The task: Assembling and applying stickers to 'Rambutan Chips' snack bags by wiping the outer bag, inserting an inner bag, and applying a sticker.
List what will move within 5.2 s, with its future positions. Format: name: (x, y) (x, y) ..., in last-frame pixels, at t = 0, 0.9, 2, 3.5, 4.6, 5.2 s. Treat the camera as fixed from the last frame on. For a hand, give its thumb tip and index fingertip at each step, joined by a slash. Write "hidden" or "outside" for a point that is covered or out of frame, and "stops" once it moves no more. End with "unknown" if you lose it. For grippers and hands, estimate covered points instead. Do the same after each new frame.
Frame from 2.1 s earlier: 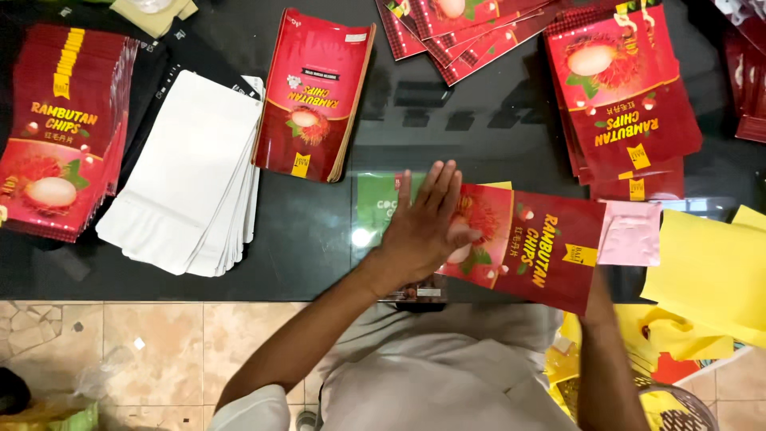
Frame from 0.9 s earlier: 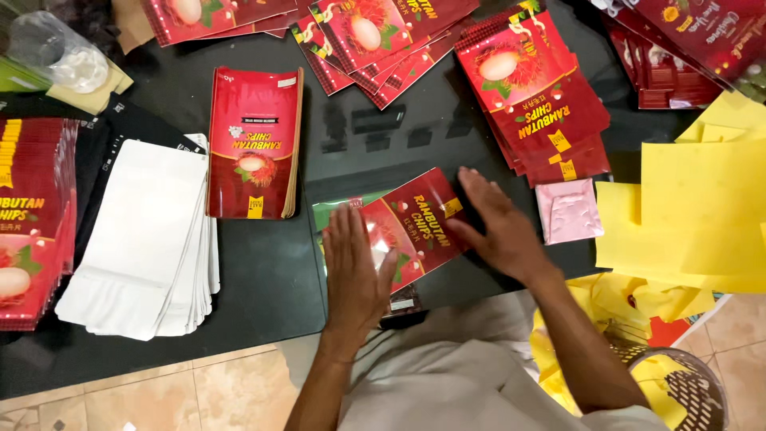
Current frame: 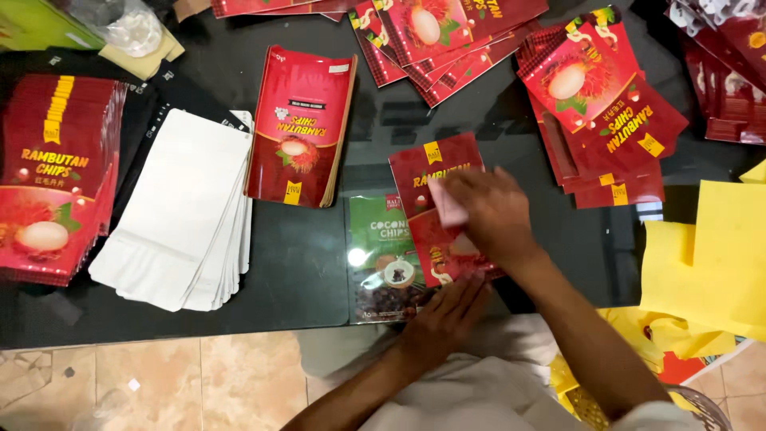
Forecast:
Rambutan Chips pouch with red front label: (445, 213) (432, 217) (463, 215) (468, 285) (448, 278) (450, 268)
folded pink cloth: (450, 201) (449, 301) (455, 171) (481, 306) (441, 224) (521, 289)
left hand: (463, 308)/(485, 290) (467, 310)/(480, 294) (446, 283)/(434, 188) (433, 267)/(449, 206) (420, 234)/(386, 171) (479, 273)/(462, 213)
right hand: (476, 208)/(443, 190) (454, 302)/(429, 273) (477, 189)/(458, 166) (484, 310)/(462, 283) (448, 221)/(424, 207) (534, 306)/(500, 280)

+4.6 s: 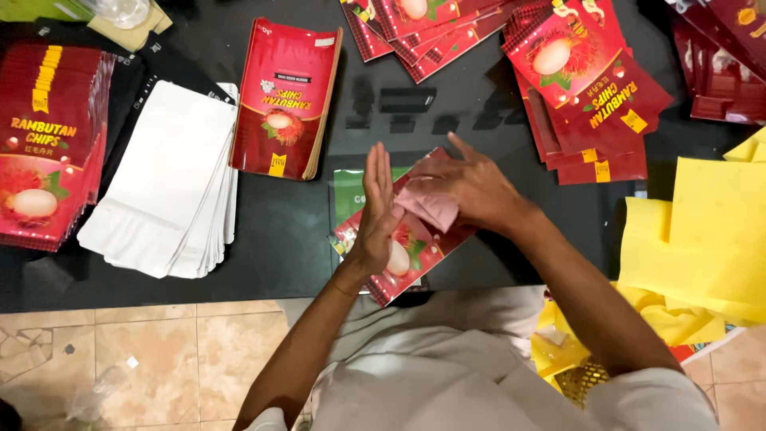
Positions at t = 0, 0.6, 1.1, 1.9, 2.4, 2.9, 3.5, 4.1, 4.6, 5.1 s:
Rambutan Chips pouch with red front label: (405, 227) (408, 229) (407, 229) (421, 230) (431, 230) (423, 233) (427, 221) stops
folded pink cloth: (429, 204) (505, 267) (470, 181) (564, 219) stops
red Rambutan Chips back sticker: (285, 99) (285, 99) (285, 99) (285, 99) (285, 99) (280, 106) (478, 282) (475, 328) (464, 318) (462, 323)
left hand: (402, 208)/(372, 148) (464, 253)/(449, 193) (468, 252)/(447, 180) (419, 290)/(430, 289) (416, 223)/(422, 204) (306, 168)/(299, 170) (451, 241)/(455, 220) (445, 279)/(454, 289) (454, 276)/(452, 270) (437, 269)/(436, 267)
right hand: (435, 202)/(411, 186) (517, 284)/(483, 258) (463, 178)/(454, 170) (530, 245)/(548, 179) (438, 241)/(430, 204) (425, 252)/(432, 201) (506, 259)/(509, 232) (462, 258)/(466, 245) (467, 261)/(467, 250) (449, 254)/(451, 246)

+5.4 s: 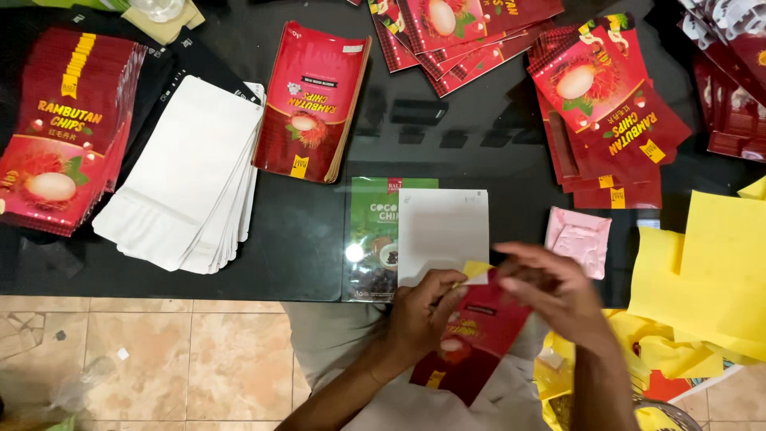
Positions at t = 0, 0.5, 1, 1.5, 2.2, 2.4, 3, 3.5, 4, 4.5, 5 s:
Rambutan Chips pouch with red front label: (444, 239) (444, 239) (444, 239) (444, 239) (444, 239) (444, 239) (453, 257) (471, 254) (474, 254) (435, 240) (439, 240)
red Rambutan Chips back sticker: (472, 338) (480, 334) (456, 271) (452, 259) (455, 257) (453, 260) (458, 258) (476, 250) (448, 258) (427, 239) (431, 238)
yellow backing sheet: (476, 271) hidden hidden hidden hidden hidden hidden hidden (474, 235) (720, 257) (720, 257)
left hand: (464, 293)/(464, 280) (414, 282)/(416, 270) (412, 205)/(410, 216) (404, 196)/(404, 212) (403, 194)/(404, 210) (403, 195)/(404, 211) (390, 210)/(405, 200) (421, 290)/(409, 260) (432, 309)/(421, 210) (418, 257)/(389, 207) (453, 243)/(442, 197)
right hand: (501, 287)/(496, 250) (557, 323)/(485, 284) (494, 214)/(500, 201) (489, 207)/(484, 196) (488, 208)/(482, 195) (488, 208)/(482, 197) (481, 210)/(479, 199) (434, 241)/(407, 214) (542, 265)/(518, 247) (660, 293)/(688, 280) (431, 234)/(447, 189)

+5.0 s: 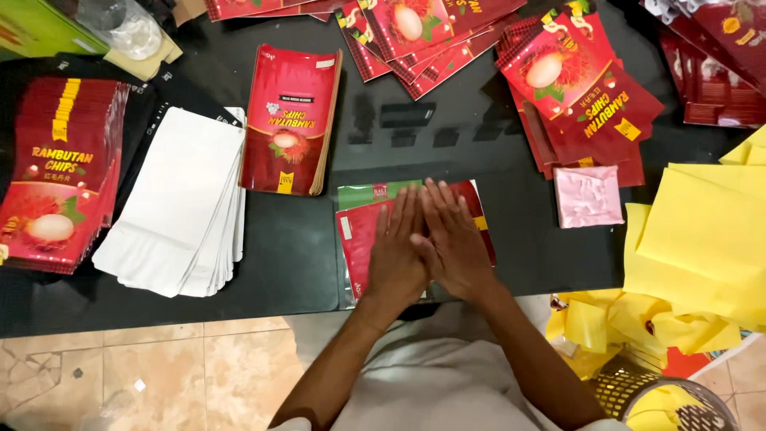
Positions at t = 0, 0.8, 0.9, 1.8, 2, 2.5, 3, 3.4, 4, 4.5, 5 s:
Rambutan Chips pouch with red front label: (414, 239) (427, 228) (438, 220) (455, 214) (454, 206) (452, 201) (452, 207) (452, 203) (445, 203) (456, 209) (454, 212)
folded pink cloth: (588, 196) (523, 288) (514, 315) (444, 289) (414, 191) (423, 252) (465, 287) (458, 160) (424, 223) (473, 329) (515, 354)
red Rambutan Chips back sticker: (414, 239) (427, 228) (439, 220) (455, 214) (454, 207) (452, 201) (453, 208) (452, 204) (445, 201) (455, 207) (453, 211)
left hand: (439, 242)/(423, 199) (429, 320)/(428, 289) (451, 323)/(456, 293) (469, 317)/(475, 297) (469, 304)/(492, 294) (467, 304)/(490, 293) (469, 303)/(479, 293) (460, 275)/(445, 207) (420, 169)/(419, 159) (445, 190)/(423, 169) (484, 227)/(461, 182)
right hand: (415, 236)/(427, 191) (521, 334)/(515, 264) (542, 323)/(506, 283) (454, 306)/(442, 270) (448, 205)/(418, 187) (442, 258)/(427, 239) (485, 289)/(461, 262) (482, 168)/(456, 161) (445, 222)/(426, 219) (481, 310)/(460, 305) (532, 348)/(497, 329)

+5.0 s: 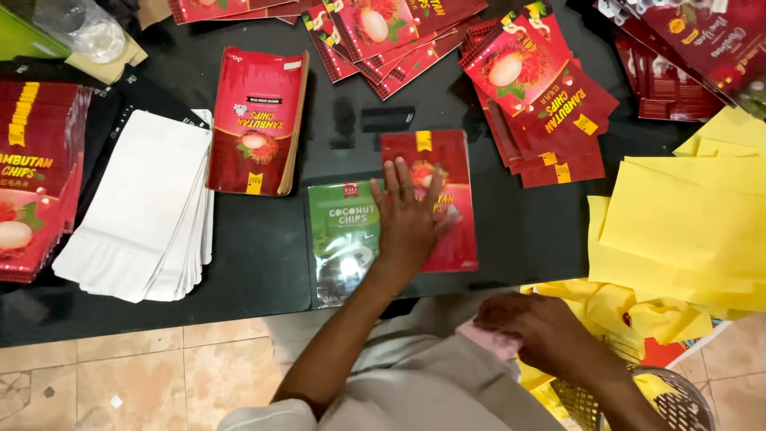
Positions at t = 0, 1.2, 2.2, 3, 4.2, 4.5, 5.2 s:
Rambutan Chips pouch with red front label: (430, 201) (382, 236) (384, 232) (388, 260) (434, 10) stops
folded pink cloth: (491, 338) (440, 286) (447, 190) (550, 216) stops
red Rambutan Chips back sticker: (430, 201) (381, 234) (383, 231) (386, 261) hidden hidden hidden
plain white pouch: (132, 205) (132, 205) (132, 205) (132, 205) (428, 212) (414, 222) (401, 213)
red Rambutan Chips front sticker: (540, 84) (540, 84) (540, 84) (540, 84) (544, 84) (548, 89) (464, 245)
left hand: (461, 216)/(437, 172) (367, 252)/(357, 183) (445, 230)/(422, 178) (446, 272)/(440, 263) (468, 292)/(467, 245) (460, 291)/(453, 250) (434, 230)/(431, 198)
right hand: (510, 332)/(476, 316) (444, 279)/(431, 271) (459, 187)/(434, 186) (465, 264)/(442, 242) (541, 126)/(546, 123) (544, 130)/(549, 124) (444, 307)/(436, 280)

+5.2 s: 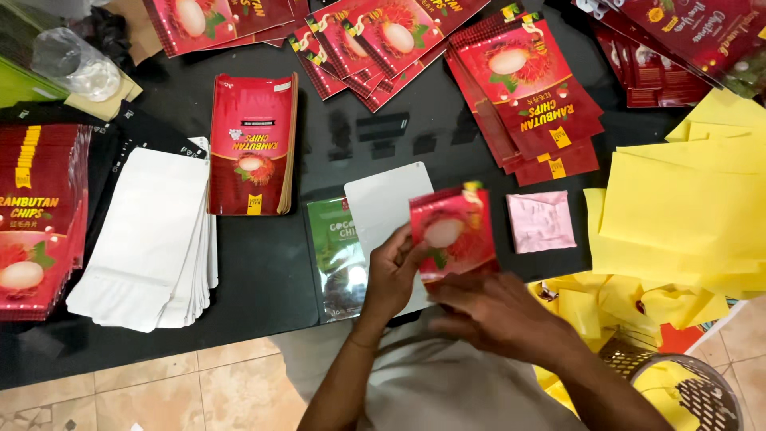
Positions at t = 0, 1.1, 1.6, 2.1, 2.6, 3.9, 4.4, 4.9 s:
plain white pouch: (395, 237) (395, 237) (395, 237) (395, 237) (395, 237) (395, 237) (433, 253) hidden
red Rambutan Chips front sticker: (457, 257) (448, 322) (461, 327) (410, 300) (396, 238) (396, 235) (434, 259) (439, 263)
left hand: (426, 245)/(421, 213) (433, 264)/(434, 256) (463, 297)/(467, 286) (346, 260)/(347, 264) (343, 204)/(345, 214) (344, 200)/(346, 215) (379, 286)/(373, 269) (383, 322)/(382, 222)
right hand: (441, 322)/(431, 295) (448, 256)/(444, 249) (521, 296)/(507, 250) (498, 308)/(458, 241) (425, 191)/(423, 171) (426, 191)/(414, 184) (399, 227)/(395, 219) (490, 198)/(492, 221)

